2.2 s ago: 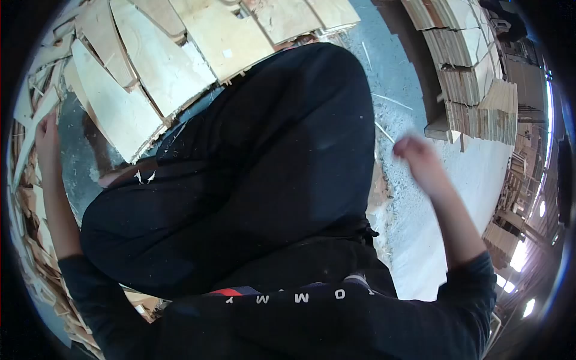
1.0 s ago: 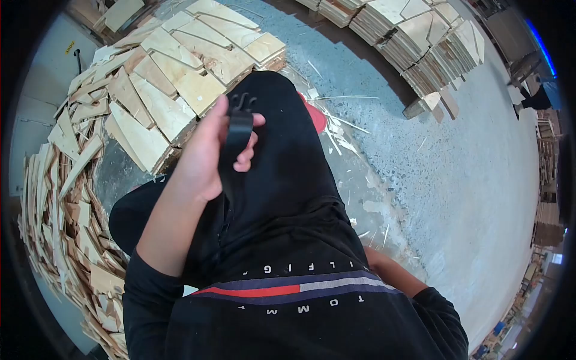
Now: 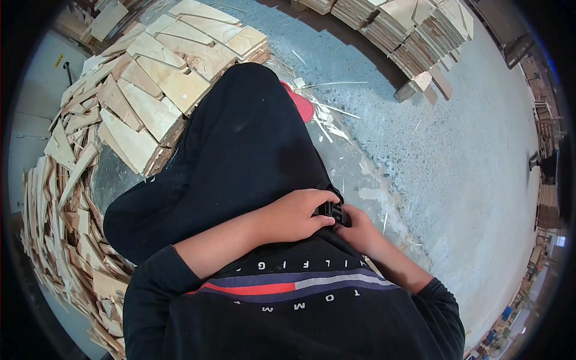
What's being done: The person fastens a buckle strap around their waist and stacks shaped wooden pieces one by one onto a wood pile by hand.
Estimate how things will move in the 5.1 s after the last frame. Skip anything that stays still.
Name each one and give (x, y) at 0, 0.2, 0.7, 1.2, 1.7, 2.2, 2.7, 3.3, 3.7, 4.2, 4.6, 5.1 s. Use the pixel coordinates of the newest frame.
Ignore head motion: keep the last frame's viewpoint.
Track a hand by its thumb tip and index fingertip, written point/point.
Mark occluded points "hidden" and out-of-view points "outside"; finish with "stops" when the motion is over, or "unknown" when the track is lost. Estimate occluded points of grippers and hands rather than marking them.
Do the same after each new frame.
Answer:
black buckle strap: (331, 211) (333, 214) (334, 214) (335, 217) (338, 219) (337, 220) (343, 220) (342, 223) (335, 228) (327, 242) (323, 232) hidden
left hand: (332, 223)/(337, 202) (333, 225)/(338, 204) (335, 226)/(339, 207) (334, 228)/(334, 210) (331, 228)/(335, 209) (328, 224)/(332, 213) (336, 219)/(333, 212) (336, 221)/(328, 220) (333, 227)/(329, 225) (331, 238)/(322, 235) (331, 227)/(321, 219) (199, 213)/(207, 191)
right hand: (333, 225)/(334, 217) (332, 224)/(333, 215) (334, 228)/(335, 217) (330, 228)/(335, 218) (332, 230)/(336, 220) (330, 232)/(334, 219) (334, 231)/(340, 223) (328, 234)/(333, 223) (327, 240)/(332, 227) (327, 255)/(330, 236) (323, 242)/(325, 225) (262, 176)/(269, 171)

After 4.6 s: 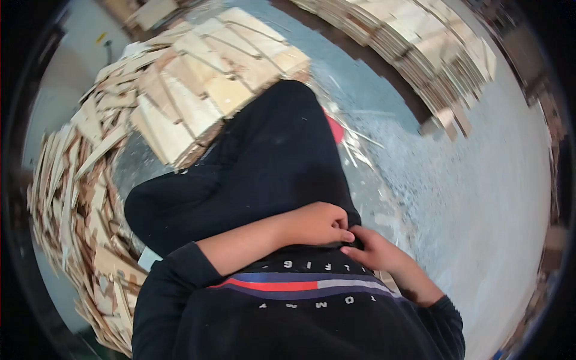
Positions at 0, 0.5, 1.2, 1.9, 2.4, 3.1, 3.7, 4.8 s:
tapered notched plywood piece: hidden hidden hidden hidden hidden hidden (121, 100) (135, 182)
left hand: (350, 239)/(341, 232) (237, 205)/(246, 189) (147, 127)/(150, 141) (132, 133)/(129, 140) (99, 163)/(90, 157) (135, 92)/(136, 99) (116, 102)/(118, 103) (137, 203)/(126, 198)
right hand: (341, 252)/(344, 238) (299, 183)/(306, 180) (166, 142)/(167, 145) (166, 129)/(168, 135) (169, 117)/(168, 128) (168, 119)/(168, 129) (169, 119)/(166, 128) (166, 123)/(166, 130)

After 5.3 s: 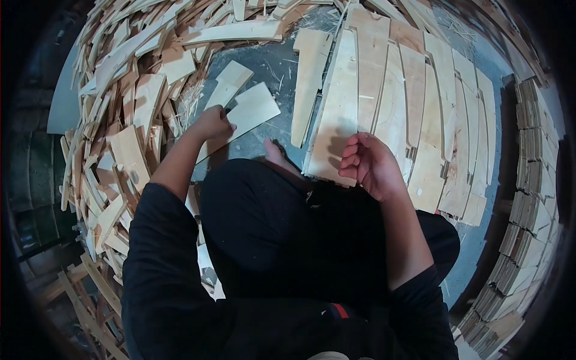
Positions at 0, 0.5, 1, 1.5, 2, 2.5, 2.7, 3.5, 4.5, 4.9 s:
tapered notched plywood piece: (243, 114) (251, 89) (266, 40) (405, 117) (413, 109) (255, 36) (211, 47) (147, 69) (148, 40) (170, 44)
pale tapered notched plywood piece: (224, 90) (224, 90) (224, 90) (224, 90) (224, 90) (224, 90) (224, 90) (195, 118) (234, 67) (271, 69)
left hand: (233, 128)/(221, 118) (248, 105)/(235, 102) (256, 32)/(252, 40) (397, 90)/(393, 98) (401, 91)/(398, 100) (223, 11)/(241, 11) (170, 20)/(179, 15) (126, 36)/(108, 48) (150, 53)/(155, 52) (156, 70)/(178, 59)
right hand: (362, 136)/(351, 142) (362, 135)/(351, 143) (362, 135)/(352, 141) (427, 144)/(418, 130) (431, 133)/(426, 129) (398, 135)/(395, 134) (380, 142)/(378, 141) (196, 138)/(184, 118) (251, 101)/(256, 83) (265, 69)/(278, 72)

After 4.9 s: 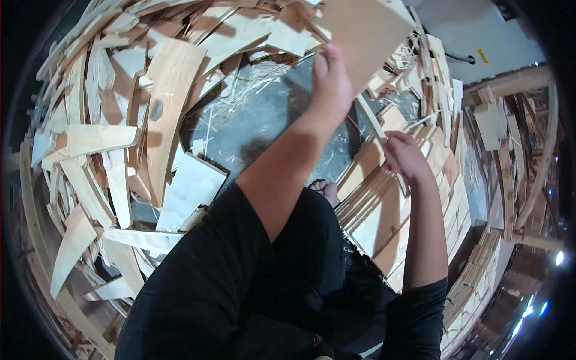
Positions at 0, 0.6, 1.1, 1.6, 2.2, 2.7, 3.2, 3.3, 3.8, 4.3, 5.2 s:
tapered notched plywood piece: (360, 40) (340, 62) (355, 59) (368, 65) (360, 62) (363, 74) (364, 70) (360, 68) (373, 65) (403, 82) (414, 155)
pale tapered notched plywood piece: (378, 133) (435, 144) (403, 145) (415, 149) (386, 145) (384, 156) (387, 143) (371, 149) (416, 152) (463, 155) (434, 144)
left hand: (328, 44)/(338, 51) (331, 52)/(330, 64) (362, 60)/(333, 66) (372, 71)/(348, 66) (367, 69)/(341, 64) (370, 74)/(348, 70) (370, 70)/(344, 70) (366, 68)/(341, 70) (365, 80)/(352, 79) (402, 74)/(388, 72) (411, 153)/(416, 128)
right hand: (385, 138)/(382, 142) (418, 208)/(415, 182) (386, 202)/(383, 188) (410, 181)/(405, 174) (373, 180)/(374, 175) (373, 181)/(371, 179) (366, 176)/(367, 170) (355, 180)/(356, 177) (407, 180)/(402, 176) (438, 185)/(442, 174) (420, 197)/(420, 169)

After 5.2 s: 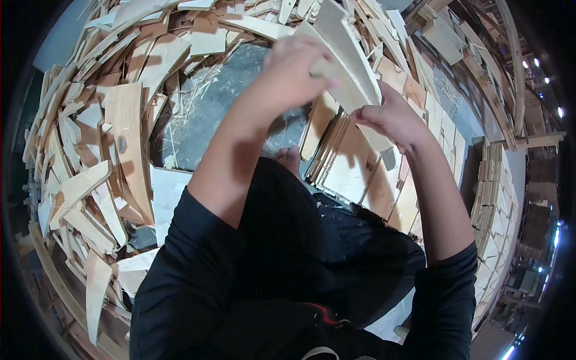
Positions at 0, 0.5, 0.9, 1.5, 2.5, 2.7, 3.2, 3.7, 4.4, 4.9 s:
tapered notched plywood piece: (335, 81) (335, 88) (307, 43) (281, 54) (275, 55) (275, 60) (276, 63) (278, 62) (302, 64) (351, 89)
pale tapered notched plywood piece: (353, 63) (338, 56) (355, 45) (321, 49) (308, 85) (313, 79) (304, 86) (303, 101) (415, 155) (421, 160)
left hand: (330, 81)/(324, 57) (331, 94)/(334, 72) (309, 54)/(299, 41) (272, 35)/(266, 31) (277, 33)/(262, 30) (279, 33)/(263, 28) (273, 33)/(267, 22) (276, 32)/(270, 24) (307, 34)/(296, 27) (329, 113)/(326, 81)
right hand: (356, 116)/(353, 93) (348, 76)/(343, 82) (358, 49)/(345, 50) (338, 100)/(332, 69) (310, 123)/(313, 114) (311, 116)/(317, 95) (305, 121)/(310, 108) (305, 139)/(308, 126) (402, 195)/(402, 179) (407, 195)/(405, 180)

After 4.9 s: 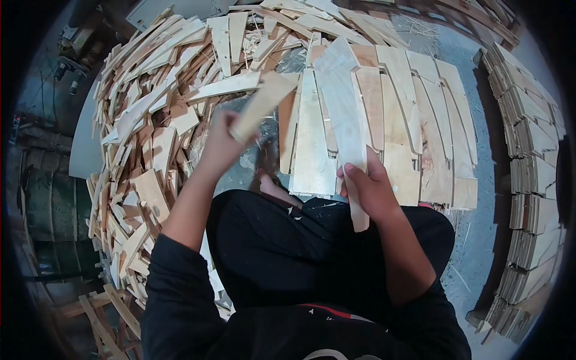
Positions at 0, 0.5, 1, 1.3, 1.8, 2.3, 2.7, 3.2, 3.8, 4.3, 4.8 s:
tapered notched plywood piece: (263, 104) (283, 121) (282, 117) (283, 115) (285, 116) (285, 113) (286, 111) (288, 113) (260, 125) hidden hidden
pale tapered notched plywood piece: (346, 121) (339, 128) (340, 133) (341, 134) (341, 135) (343, 136) (339, 132) (339, 133) (315, 104) (262, 102) (286, 111)
left hand: (248, 135)/(235, 114) (290, 134)/(269, 125) (290, 130)/(276, 125) (291, 132)/(269, 118) (295, 139)/(268, 115) (294, 133)/(269, 114) (295, 134)/(273, 113) (295, 136)/(272, 114) (264, 106)/(271, 104) (276, 102)/(278, 101) (297, 125)/(275, 113)
right hand: (345, 166)/(345, 151) (340, 168)/(336, 155) (340, 167)/(341, 155) (341, 165)/(342, 154) (340, 166)/(341, 156) (340, 165)/(342, 156) (340, 156)/(340, 157) (338, 158)/(339, 156) (317, 146)/(324, 128) (265, 131)/(269, 111) (327, 145)/(338, 126)

